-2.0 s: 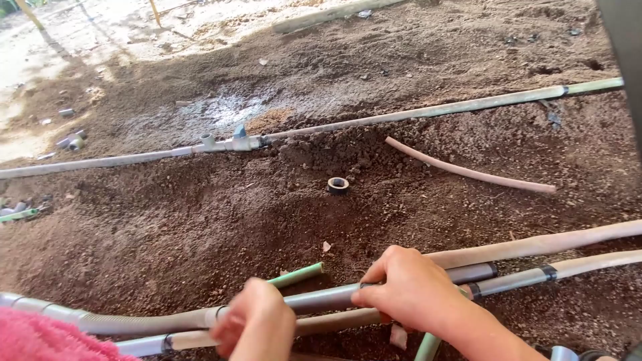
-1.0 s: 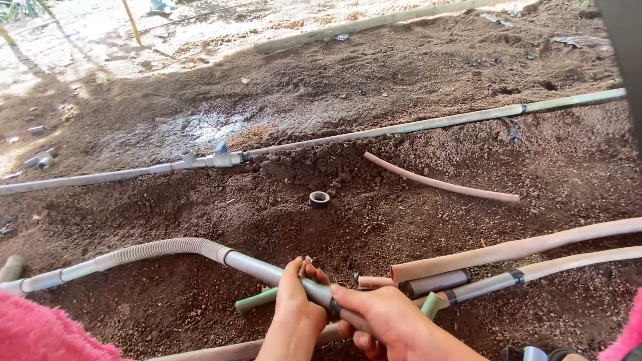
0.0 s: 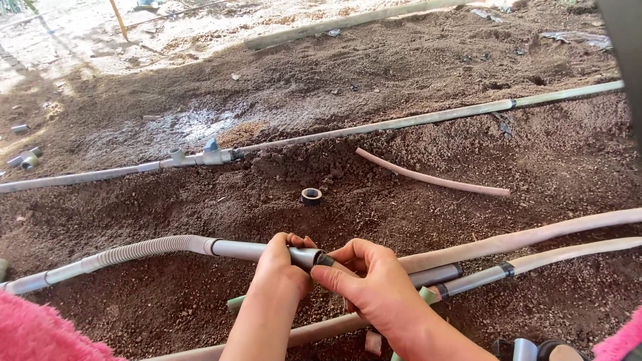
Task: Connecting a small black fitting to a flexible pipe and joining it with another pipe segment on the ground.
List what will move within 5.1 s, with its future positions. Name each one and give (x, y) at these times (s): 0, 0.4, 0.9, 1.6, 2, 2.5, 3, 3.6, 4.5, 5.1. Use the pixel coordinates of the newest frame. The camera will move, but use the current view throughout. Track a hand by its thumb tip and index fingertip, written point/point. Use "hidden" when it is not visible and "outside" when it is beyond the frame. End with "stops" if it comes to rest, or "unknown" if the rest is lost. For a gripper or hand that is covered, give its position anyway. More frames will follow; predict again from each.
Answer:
gray pipe with corrugated flexible section and elbow: (173, 243) (173, 243) (174, 245) (172, 242) (171, 241) (181, 239) (181, 238) (180, 227) (181, 231) (188, 230)
short brown tube with black-taped end: (343, 271) (342, 280) (334, 292) (331, 297) (336, 298) (345, 315) (321, 292) (311, 295) (322, 291) (318, 327)
left hand: (296, 240)/(289, 243) (295, 244)/(287, 249) (292, 262)/(290, 258) (290, 264)/(287, 264) (290, 266)/(288, 268) (297, 277)/(303, 275) (289, 256)/(284, 265) (290, 260)/(281, 265) (292, 248)/(290, 257) (298, 276)/(288, 284)
right hand: (314, 270)/(327, 269) (319, 280)/(330, 281) (326, 295)/(334, 291) (317, 300)/(335, 307) (317, 298)/(336, 305) (327, 294)/(328, 302) (318, 298)/(333, 297) (303, 297)/(317, 308) (319, 304)/(338, 295) (321, 341)/(331, 333)

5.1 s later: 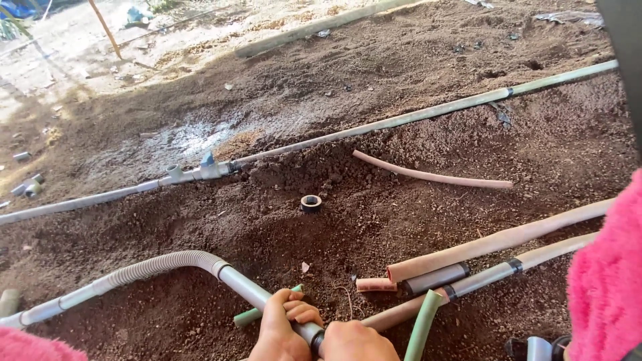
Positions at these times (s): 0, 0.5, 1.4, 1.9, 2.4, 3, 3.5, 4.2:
gray pipe with corrugated flexible section and elbow: (181, 259) (168, 261) (174, 262) (160, 260) (152, 278) (153, 266) (150, 302) (150, 302)
short brown tube with black-taped end: (321, 344) (309, 318) (317, 325) (314, 313) (315, 297) (332, 300) (351, 253) (358, 245)
left hand: (299, 291)/(289, 301) (291, 274)/(274, 289) (292, 273)/(275, 290) (284, 259)/(271, 278) (293, 257)/(293, 273) (279, 258)/(276, 274) (317, 243)/(304, 237) (335, 206)/(336, 234)
right hand: (325, 359)/(335, 349) (306, 345)/(315, 337) (301, 332)/(327, 350) (299, 293)/(309, 322) (305, 298)/(339, 318) (313, 270)/(311, 315) (341, 226)/(307, 248) (347, 216)/(355, 253)

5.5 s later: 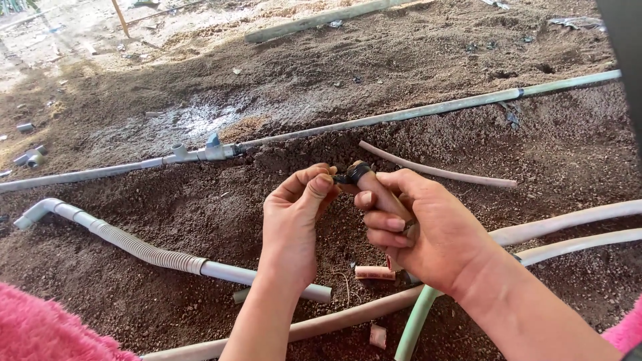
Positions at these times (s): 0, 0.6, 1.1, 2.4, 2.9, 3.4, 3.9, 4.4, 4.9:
short brown tube with black-taped end: (381, 196) (376, 191) (376, 182) (378, 193) (379, 184) (357, 192) (355, 213) (363, 212) (364, 214)
left hand: (328, 177)/(326, 169) (332, 168)/(346, 154) (336, 178)/(334, 160) (343, 177)/(344, 163) (343, 179)/(347, 152) (335, 169)/(341, 167) (346, 170)/(356, 169) (350, 172)/(360, 167) (353, 181)/(365, 160)
right hand: (374, 176)/(371, 187) (368, 177)/(370, 169) (373, 166)/(359, 175) (353, 201)/(357, 191) (363, 192)/(363, 163) (354, 174)/(377, 145) (363, 176)/(369, 179) (374, 166)/(379, 177) (370, 175)/(378, 176)

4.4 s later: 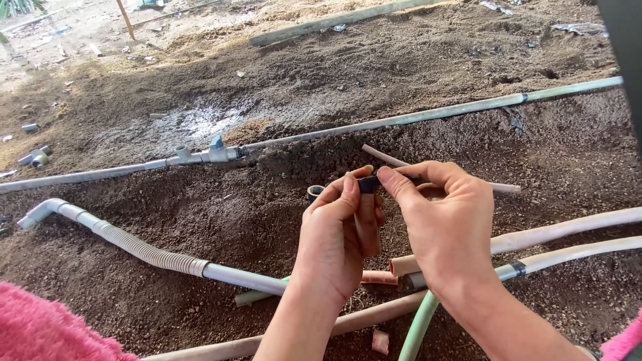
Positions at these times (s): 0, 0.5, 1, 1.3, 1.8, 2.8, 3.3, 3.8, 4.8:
short brown tube with black-taped end: (368, 216) (368, 218) (369, 201) (373, 202) (365, 196) (357, 197) (358, 206) (361, 209) (320, 176)
left hand: (355, 176)/(365, 171) (359, 184)/(369, 164) (356, 163)/(355, 164) (358, 166)/(365, 178) (358, 161)/(351, 156) (354, 157)/(358, 161) (365, 163)/(372, 171) (363, 168)/(357, 171) (319, 168)/(335, 171)
right hand: (379, 170)/(385, 181) (375, 179)/(382, 180) (388, 169)/(390, 163) (391, 169)/(397, 163) (395, 167)/(399, 162) (390, 175)/(415, 172) (395, 185)/(414, 181) (396, 185)/(421, 185) (408, 184)/(415, 171)

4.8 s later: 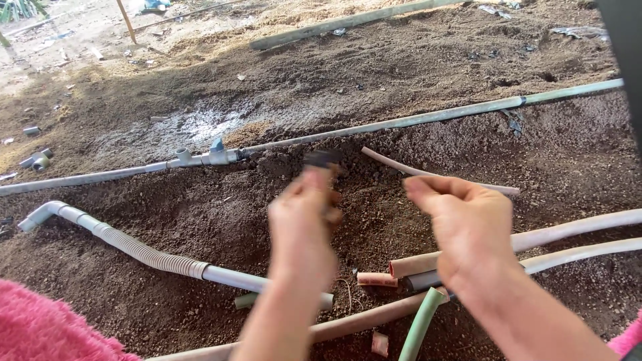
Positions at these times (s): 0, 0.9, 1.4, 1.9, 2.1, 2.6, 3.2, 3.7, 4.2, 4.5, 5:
short brown tube with black-taped end: (319, 180) (330, 198) (328, 201) (353, 204) (356, 208) (367, 210) (368, 214) (372, 216) (379, 223) (374, 238) (364, 215)
left hand: (318, 172)/(334, 176) (339, 195)/(340, 177) (335, 198)/(347, 187) (354, 192)/(363, 192) (357, 197)/(366, 192) (363, 193)/(379, 203) (360, 191)/(381, 221) (358, 188)/(385, 220) (387, 227)/(393, 201) (378, 225)/(390, 244) (344, 188)/(366, 189)
right hand: (406, 188)/(413, 175) (364, 192)/(367, 198) (370, 193)/(374, 204) (375, 185)/(376, 193) (380, 186)/(377, 192) (391, 189)/(387, 197) (385, 193)/(385, 198) (385, 189)/(376, 194) (381, 205)/(394, 206) (374, 211)/(391, 214) (371, 192)/(365, 192)

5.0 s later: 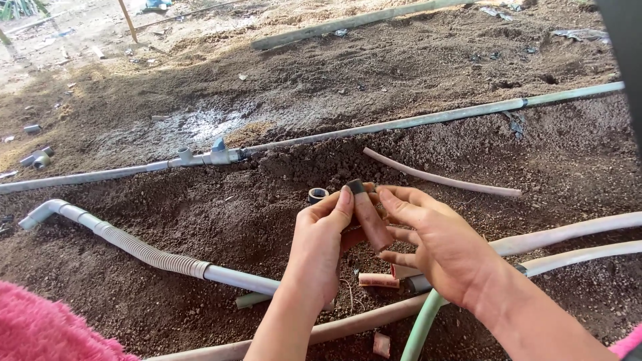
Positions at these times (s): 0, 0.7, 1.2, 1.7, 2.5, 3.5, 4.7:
short brown tube with black-taped end: (369, 216) (391, 218) (393, 219) (396, 221) (391, 228) (395, 216) (385, 217)
left hand: (349, 189)/(371, 190) (370, 189)/(379, 192) (362, 194)/(369, 179) (355, 197)/(331, 193) (362, 195)/(338, 201) (354, 206)/(338, 191) (354, 243)/(366, 215)
right hand: (377, 193)/(370, 193) (383, 196)/(369, 205) (389, 196)/(381, 201) (388, 203)/(379, 201) (380, 209)/(383, 200) (393, 194)/(390, 211) (385, 203)/(380, 197)

